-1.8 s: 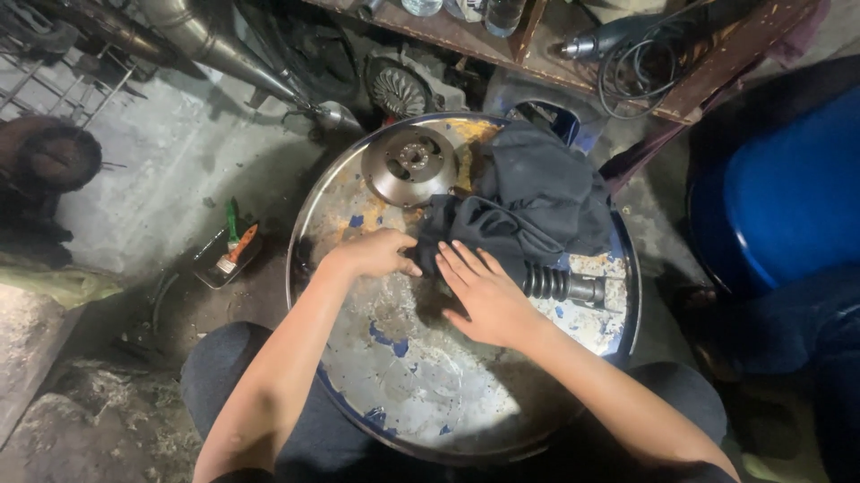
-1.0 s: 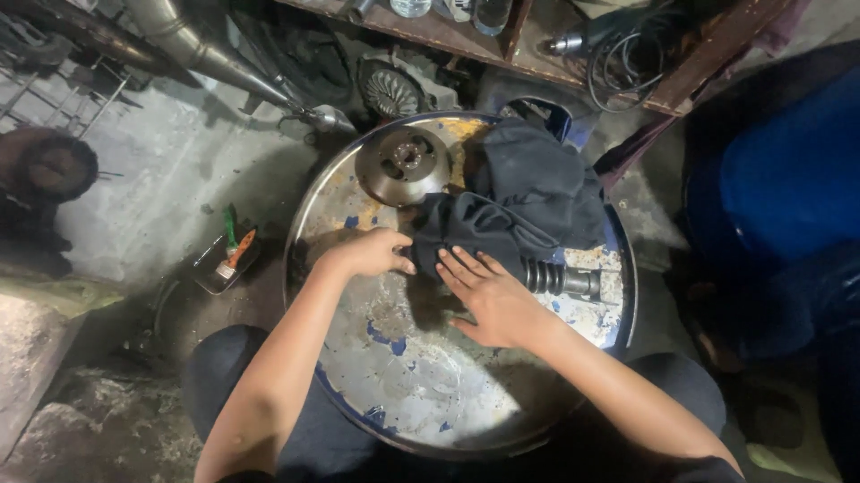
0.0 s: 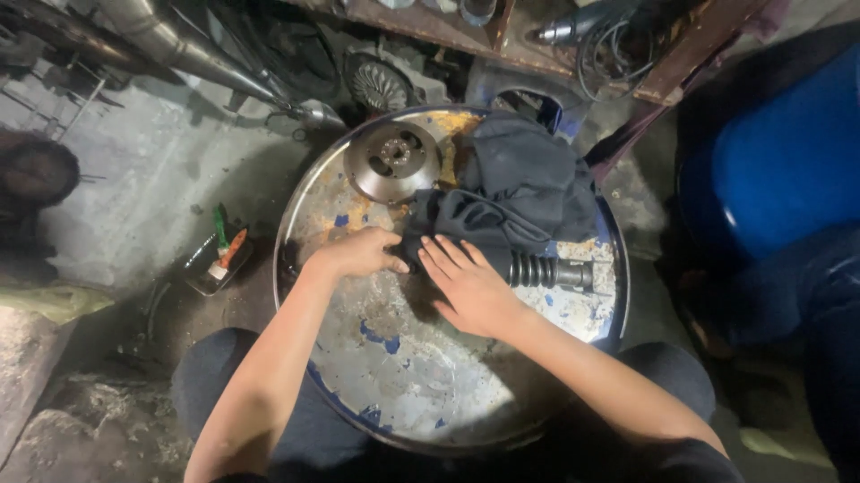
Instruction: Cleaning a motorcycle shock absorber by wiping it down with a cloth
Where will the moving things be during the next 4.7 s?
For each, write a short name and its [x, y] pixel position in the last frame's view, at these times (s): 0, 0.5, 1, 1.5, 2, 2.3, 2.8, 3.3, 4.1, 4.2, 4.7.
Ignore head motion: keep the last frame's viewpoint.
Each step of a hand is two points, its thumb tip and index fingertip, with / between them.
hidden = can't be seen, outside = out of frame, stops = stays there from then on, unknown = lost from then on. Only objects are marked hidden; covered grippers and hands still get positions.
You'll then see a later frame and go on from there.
right hand: [436, 306]/[420, 253] [452, 320]/[434, 268] [434, 318]/[424, 262] [442, 313]/[424, 261] [434, 325]/[424, 264] [431, 308]/[417, 256] [442, 326]/[428, 270] [441, 317]/[421, 265] [444, 308]/[422, 261] [442, 311]/[420, 260] [431, 317]/[419, 263]

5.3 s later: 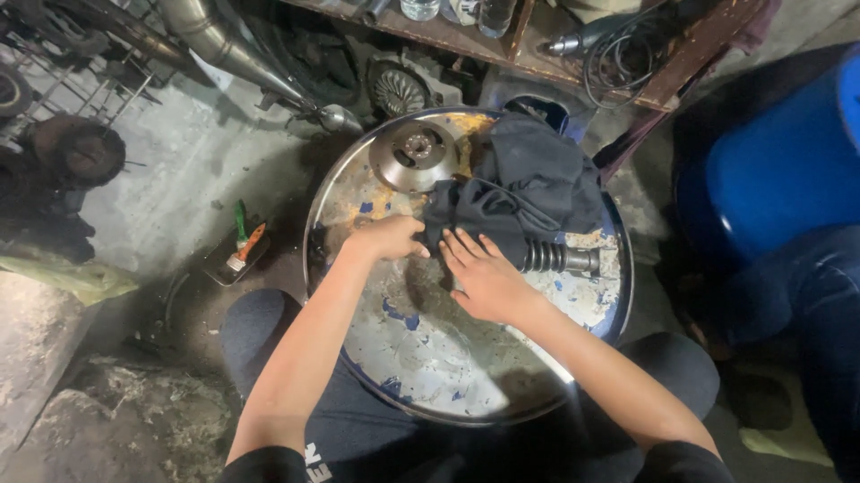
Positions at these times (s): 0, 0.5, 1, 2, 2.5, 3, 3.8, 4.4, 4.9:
left hand: [432, 259]/[424, 234] [431, 254]/[422, 230] [430, 248]/[419, 227] [430, 249]/[422, 229] [428, 244]/[421, 226] [424, 244]/[420, 227] [418, 244]/[423, 229] [420, 243]/[424, 228] [432, 246]/[425, 230]

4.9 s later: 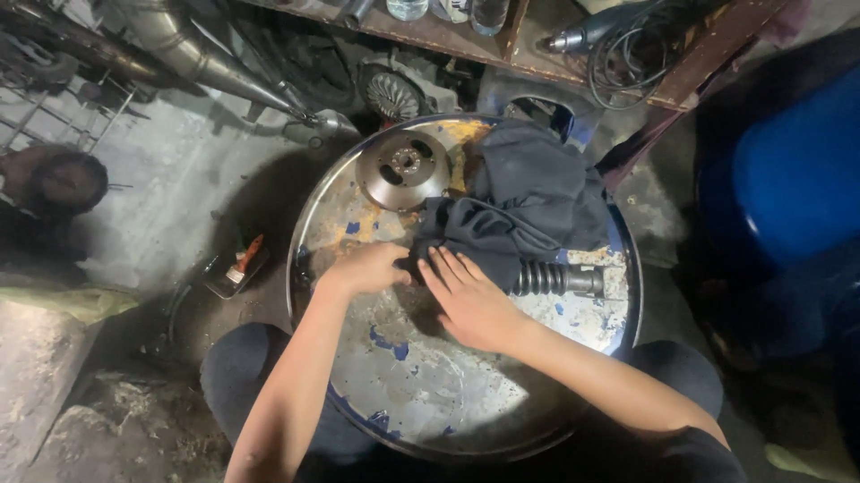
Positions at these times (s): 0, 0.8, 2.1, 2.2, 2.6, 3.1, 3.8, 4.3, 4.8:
right hand: [442, 321]/[419, 264] [442, 342]/[423, 280] [446, 329]/[429, 278] [446, 331]/[429, 280] [441, 318]/[423, 265] [453, 313]/[437, 256] [439, 328]/[427, 283] [434, 310]/[425, 255] [440, 307]/[430, 251]

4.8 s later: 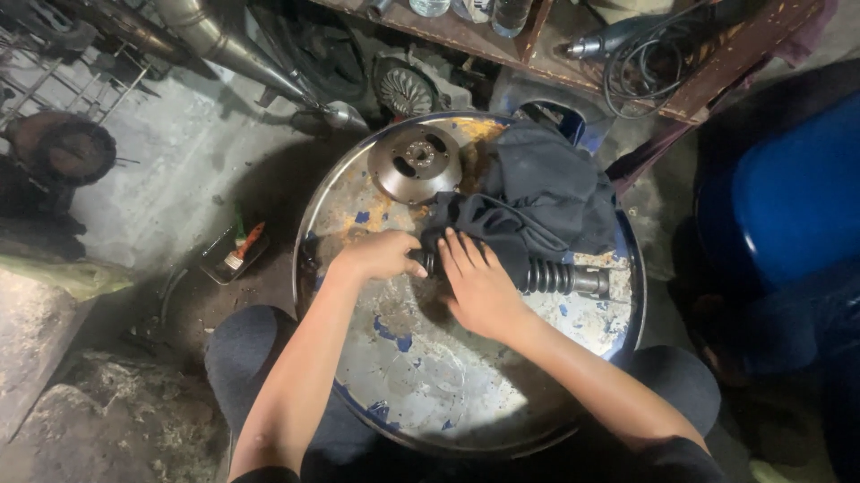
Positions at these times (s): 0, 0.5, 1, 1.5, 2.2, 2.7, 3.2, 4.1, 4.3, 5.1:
right hand: [447, 300]/[441, 243] [457, 327]/[444, 266] [442, 298]/[443, 240] [455, 316]/[444, 258] [452, 313]/[444, 262] [461, 328]/[456, 276] [448, 296]/[445, 245] [446, 302]/[452, 247] [469, 317]/[471, 263] [469, 321]/[467, 265]

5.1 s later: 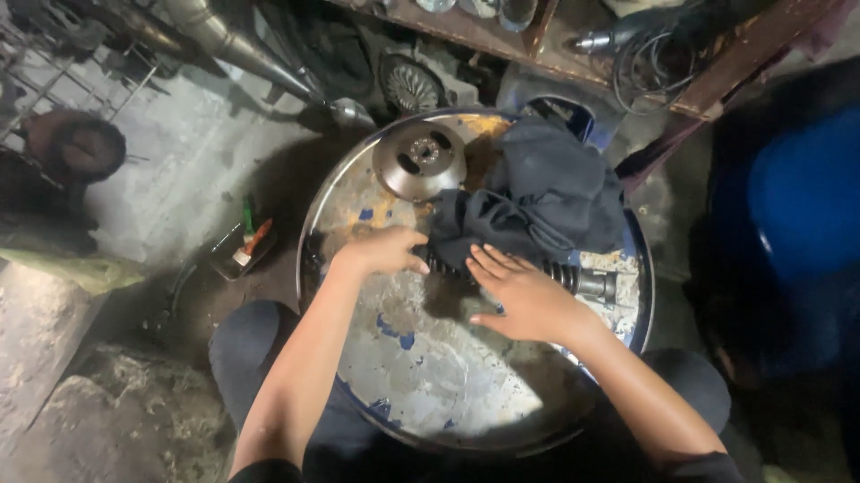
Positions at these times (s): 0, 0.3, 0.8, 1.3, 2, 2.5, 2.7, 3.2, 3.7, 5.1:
right hand: [472, 319]/[470, 264] [458, 307]/[455, 251] [470, 333]/[467, 267] [467, 320]/[457, 261] [455, 310]/[449, 253] [454, 318]/[446, 256] [463, 317]/[454, 259] [459, 316]/[451, 261] [472, 321]/[468, 270] [462, 328]/[461, 276]

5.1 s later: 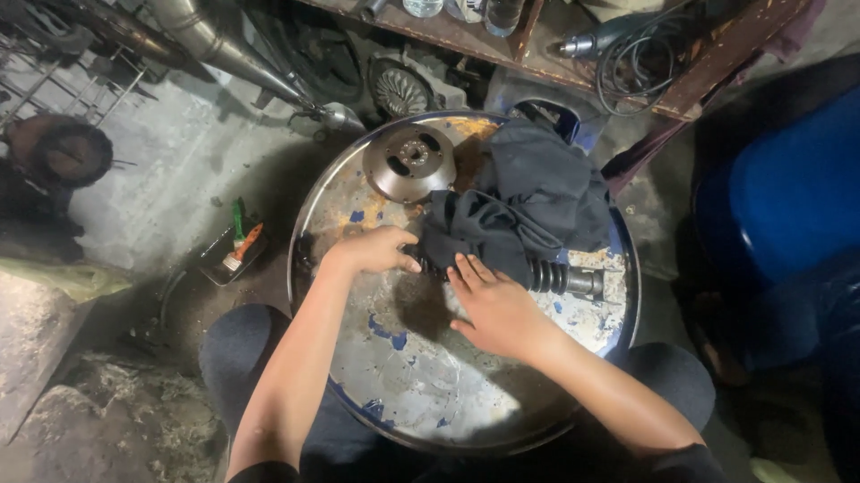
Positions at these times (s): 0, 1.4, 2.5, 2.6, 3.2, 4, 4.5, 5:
right hand: [453, 327]/[451, 275] [439, 322]/[439, 259] [449, 333]/[445, 275] [447, 327]/[442, 268] [451, 341]/[448, 287] [443, 331]/[441, 268] [439, 293]/[442, 238] [445, 325]/[443, 271]

